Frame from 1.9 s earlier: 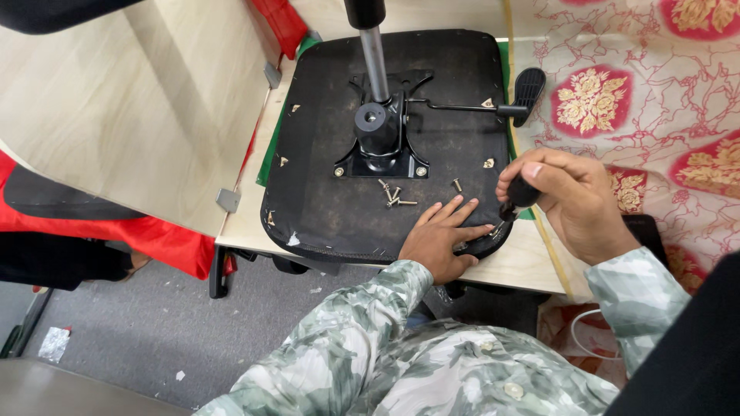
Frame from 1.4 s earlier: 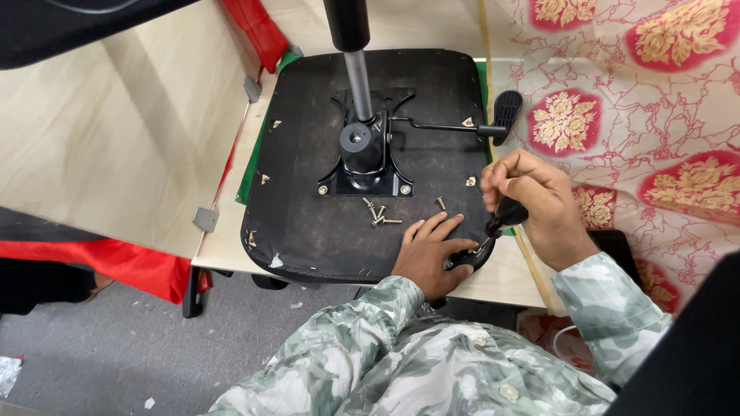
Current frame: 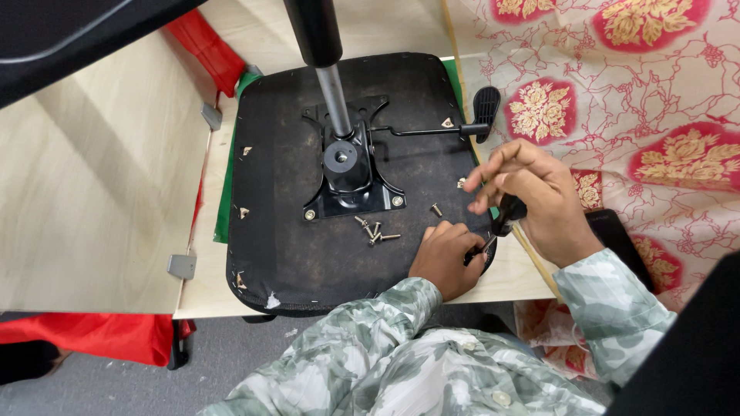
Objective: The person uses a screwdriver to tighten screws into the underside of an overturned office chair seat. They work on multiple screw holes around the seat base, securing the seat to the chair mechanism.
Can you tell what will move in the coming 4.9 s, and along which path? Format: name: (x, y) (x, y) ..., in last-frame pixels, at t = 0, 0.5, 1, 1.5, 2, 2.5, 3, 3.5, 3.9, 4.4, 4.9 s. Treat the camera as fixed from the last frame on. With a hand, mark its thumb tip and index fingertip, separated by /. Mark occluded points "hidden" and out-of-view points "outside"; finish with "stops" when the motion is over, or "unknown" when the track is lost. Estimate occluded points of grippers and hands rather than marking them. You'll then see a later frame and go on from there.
black-handled screwdriver: (506, 214) (506, 211) (507, 225) (483, 220) (512, 206) (522, 209) (515, 219) (502, 214) (501, 216) (509, 203) (508, 218)
right hand: (506, 175)/(495, 176) (517, 167)/(494, 194) (512, 193)/(498, 201) (479, 177)/(466, 202) (530, 168)/(514, 181) (530, 167)/(509, 166) (525, 179)/(509, 192) (508, 189)/(501, 197) (492, 178)/(497, 183) (544, 161)/(502, 174) (509, 188)/(526, 189)

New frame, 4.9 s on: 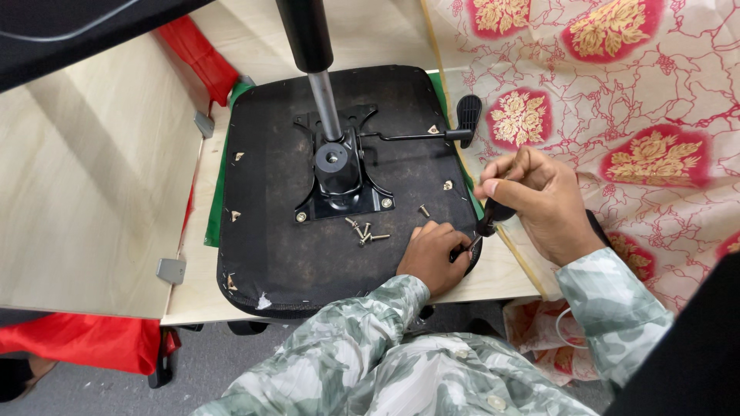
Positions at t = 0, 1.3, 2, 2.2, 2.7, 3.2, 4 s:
right hand: (493, 184)/(510, 185) (493, 169)/(497, 181) (488, 180)/(458, 175) (489, 164)/(474, 199) (499, 184)/(485, 186) (478, 180)/(468, 185) (519, 173)/(497, 183)

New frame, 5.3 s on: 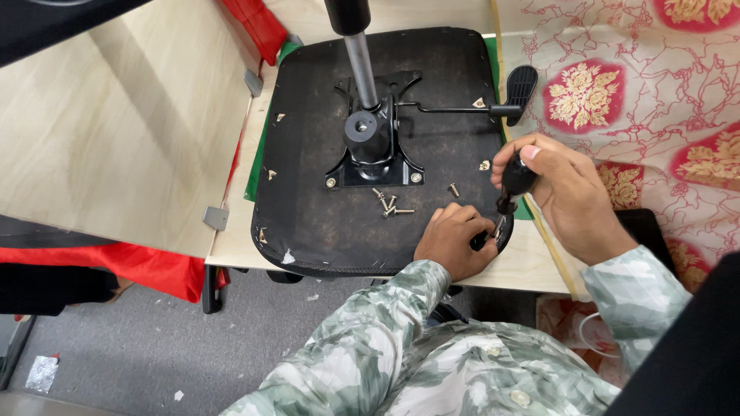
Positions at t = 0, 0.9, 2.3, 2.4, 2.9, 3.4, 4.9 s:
black-handled screwdriver: (513, 185) (520, 201) (526, 199) (523, 199) (526, 192) (513, 201) (507, 207)
right hand: (533, 147)/(503, 159) (515, 162)/(499, 166) (528, 157)/(509, 160) (528, 158)/(493, 158) (560, 138)/(521, 166) (519, 171)/(511, 174) (499, 187)/(512, 176)

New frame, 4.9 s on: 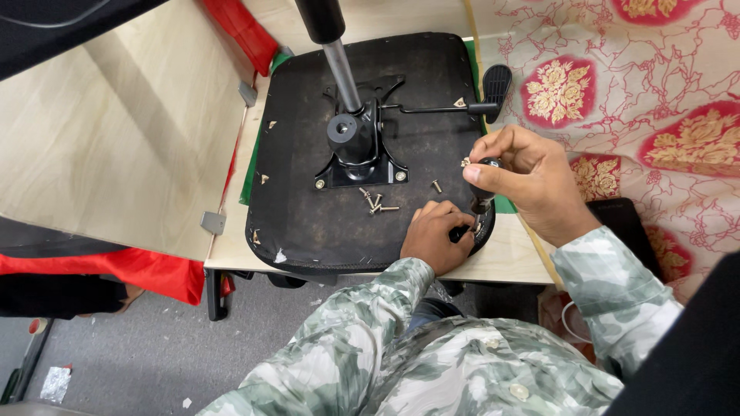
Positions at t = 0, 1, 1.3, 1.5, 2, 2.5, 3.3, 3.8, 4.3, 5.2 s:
black-handled screwdriver: (483, 194) (491, 189) (488, 184) (486, 188) (503, 194) (496, 179) (493, 195) (489, 181) (495, 178) (468, 181)
right hand: (475, 175)/(487, 164) (498, 145)/(482, 173) (508, 146)/(477, 159) (496, 158)/(480, 161) (508, 161)/(497, 157) (527, 129)/(490, 156) (493, 165)/(471, 149) (484, 137)/(480, 173) (502, 128)/(492, 161) (462, 140)/(459, 174)

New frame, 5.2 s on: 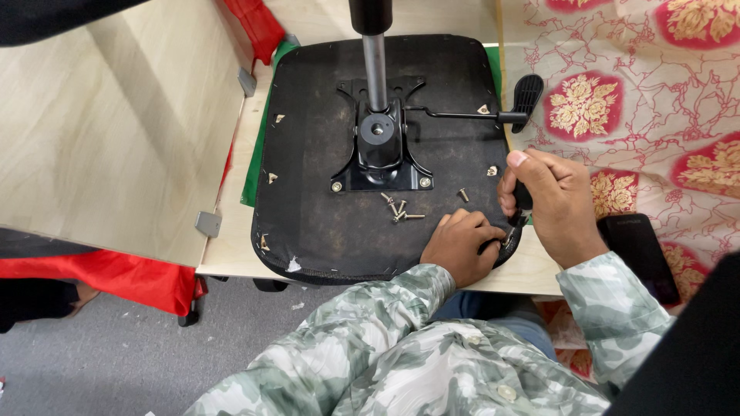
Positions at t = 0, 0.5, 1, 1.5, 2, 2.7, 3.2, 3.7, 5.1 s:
black-handled screwdriver: (520, 201) (544, 190) (568, 201) (559, 195) (548, 206) (545, 202) (533, 194) (539, 200) (543, 189)
right hand: (518, 157)/(509, 192) (575, 151)/(541, 163) (591, 148)/(574, 168) (610, 145)/(562, 170) (558, 181)/(556, 181) (561, 144)/(535, 181) (562, 162)/(519, 175) (543, 168)/(534, 168) (547, 151)/(549, 156)

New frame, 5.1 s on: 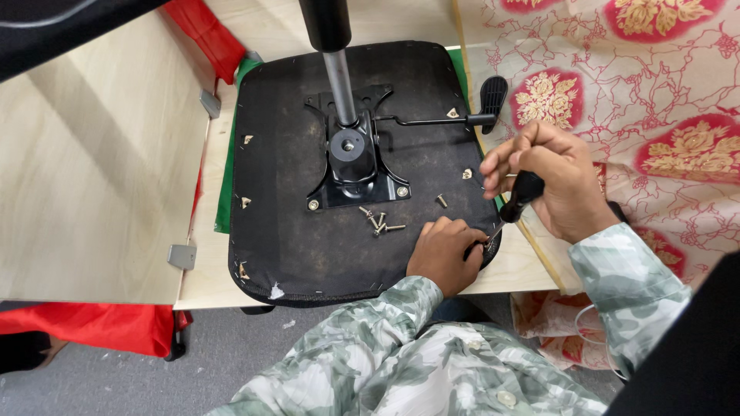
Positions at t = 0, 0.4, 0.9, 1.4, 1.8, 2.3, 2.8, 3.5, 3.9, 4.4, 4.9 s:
right hand: (521, 157)/(524, 162) (523, 146)/(509, 175) (522, 180)/(510, 178) (532, 175)/(519, 173) (542, 149)/(522, 169) (525, 164)/(524, 170) (538, 147)/(516, 179) (550, 149)/(528, 149) (543, 145)/(508, 165) (528, 150)/(517, 174) (541, 151)/(514, 168)

